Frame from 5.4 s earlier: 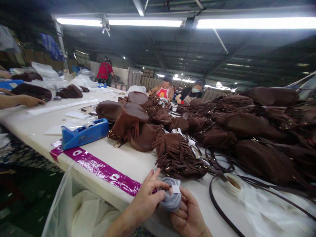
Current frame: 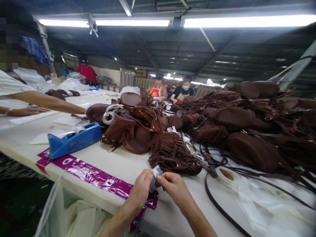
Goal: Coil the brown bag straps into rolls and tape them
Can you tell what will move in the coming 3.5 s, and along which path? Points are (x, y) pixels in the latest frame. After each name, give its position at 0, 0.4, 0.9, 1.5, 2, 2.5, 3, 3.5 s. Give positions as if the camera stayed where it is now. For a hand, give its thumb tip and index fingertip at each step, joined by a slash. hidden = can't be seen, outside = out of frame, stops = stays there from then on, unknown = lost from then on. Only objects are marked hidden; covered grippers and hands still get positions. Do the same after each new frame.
brown fringed bag: (173, 153) (173, 153) (173, 153) (173, 153) (173, 153) (173, 153) (176, 160) (176, 138)
coiled strap in plastic sleeve: (155, 179) (156, 182) (161, 182) (166, 187) (163, 187) (159, 182) (170, 196) (186, 179)
left hand: (154, 170)/(156, 179) (156, 173)/(157, 182) (163, 184)/(163, 189) (160, 181)/(166, 189) (160, 186)/(165, 183) (158, 193)/(162, 183) (154, 158)/(168, 153) (162, 122)/(168, 124)
right hand: (157, 177)/(159, 186) (159, 179)/(166, 183) (164, 181)/(169, 190) (172, 180)/(177, 189) (171, 181)/(175, 190) (159, 183)/(159, 192) (199, 189)/(192, 173) (194, 142)/(195, 146)

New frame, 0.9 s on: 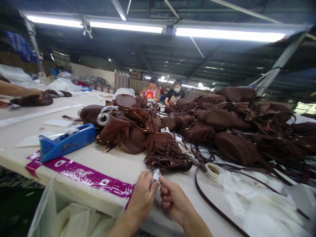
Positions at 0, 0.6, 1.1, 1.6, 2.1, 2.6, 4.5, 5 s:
brown fringed bag: (166, 153) (166, 153) (166, 153) (166, 153) (170, 158) (170, 138) (154, 154) (154, 154)
coiled strap in plastic sleeve: (155, 179) (159, 183) (157, 183) (153, 179) (163, 191) (178, 175) (140, 171) hidden
left hand: (157, 180)/(157, 185) (154, 177)/(160, 185) (154, 182)/(159, 179) (152, 189)/(156, 179) (149, 157)/(162, 152) (156, 123)/(162, 124) unknown
right hand: (158, 177)/(162, 186) (165, 176)/(169, 185) (164, 177)/(168, 185) (153, 179)/(153, 188) (189, 183)/(183, 169) (185, 141)/(185, 145) (210, 194)/(212, 203) (231, 193)/(231, 194)

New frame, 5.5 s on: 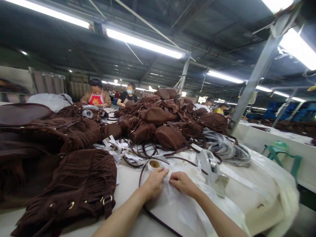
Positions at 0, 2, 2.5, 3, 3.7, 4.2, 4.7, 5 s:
translucent plastic sleeve: (168, 184) (180, 192) (167, 186) (162, 169) (164, 155) (184, 157) (166, 192) (167, 189)
white tape roll: (155, 165) (155, 165) (155, 165) (155, 165) (155, 165) (155, 165) (147, 168) (152, 168)
left hand: (160, 183)/(168, 170) (166, 177)/(172, 179) unknown

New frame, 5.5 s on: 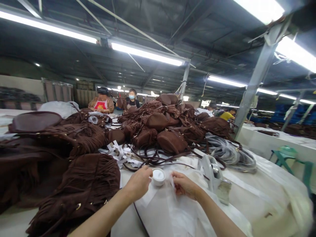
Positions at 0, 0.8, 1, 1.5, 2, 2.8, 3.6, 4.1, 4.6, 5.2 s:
brown bag strap with buckle: (113, 221) (113, 221) (113, 221) (113, 221) (113, 221) (113, 221) outside outside outside outside
translucent plastic sleeve: (171, 194) outside outside outside outside outside outside hidden hidden hidden
right hand: (171, 183)/(171, 179) (105, 216)/(115, 214) outside outside outside outside outside outside outside outside

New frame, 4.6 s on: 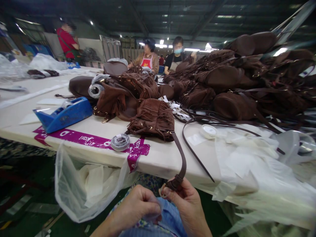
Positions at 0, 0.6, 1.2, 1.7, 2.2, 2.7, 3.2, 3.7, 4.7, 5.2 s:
brown bag strap with buckle: (182, 168) (178, 162) (178, 162) (174, 159) (173, 160) (173, 163) (171, 162) (170, 162) (176, 151) (176, 144)
translucent plastic sleeve: (154, 214) (156, 207) (154, 207) (155, 204) (157, 203) (157, 204) (157, 203) (157, 203) (168, 188) (167, 176)
left hand: (158, 211)/(160, 220) (161, 205)/(163, 214) (164, 195)/(165, 204) (166, 190)/(168, 202) (162, 183)/(169, 197) (165, 185)/(170, 182) (159, 189)/(158, 166) (163, 182)/(154, 163) (175, 165)/(172, 170) (174, 155)/(175, 159)
right hand: (164, 190)/(167, 187) (161, 186)/(162, 178) (162, 189)/(163, 187) (162, 182)/(162, 182) (165, 177)/(162, 175) (163, 175)/(162, 178) (162, 180)/(159, 178) (166, 177)/(164, 186) (178, 181)/(169, 184) (177, 162)/(177, 168)

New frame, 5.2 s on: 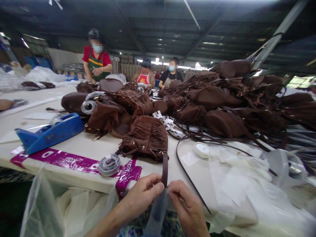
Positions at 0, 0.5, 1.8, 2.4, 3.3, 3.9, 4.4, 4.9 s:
brown fringed bag: (145, 138) (145, 138) (145, 138) (145, 138) (144, 140) (138, 135) (139, 138) (139, 138)
brown bag strap with buckle: (165, 179) (164, 177) (204, 165) (177, 139) (167, 143) (162, 139) (161, 145) (164, 145)
translucent plastic sleeve: (158, 212) (164, 180) (204, 165) (177, 139) (167, 143) (162, 139) (161, 145) (164, 145)
left hand: (166, 186)/(168, 189) (166, 163)/(163, 168) (184, 155)/(188, 156) (178, 143)/(178, 151) (169, 141)/(170, 145) (159, 136)/(159, 139) (160, 142)/(160, 146) (162, 143)/(163, 147)
right hand: (170, 192)/(169, 201) (168, 157)/(169, 162) unknown

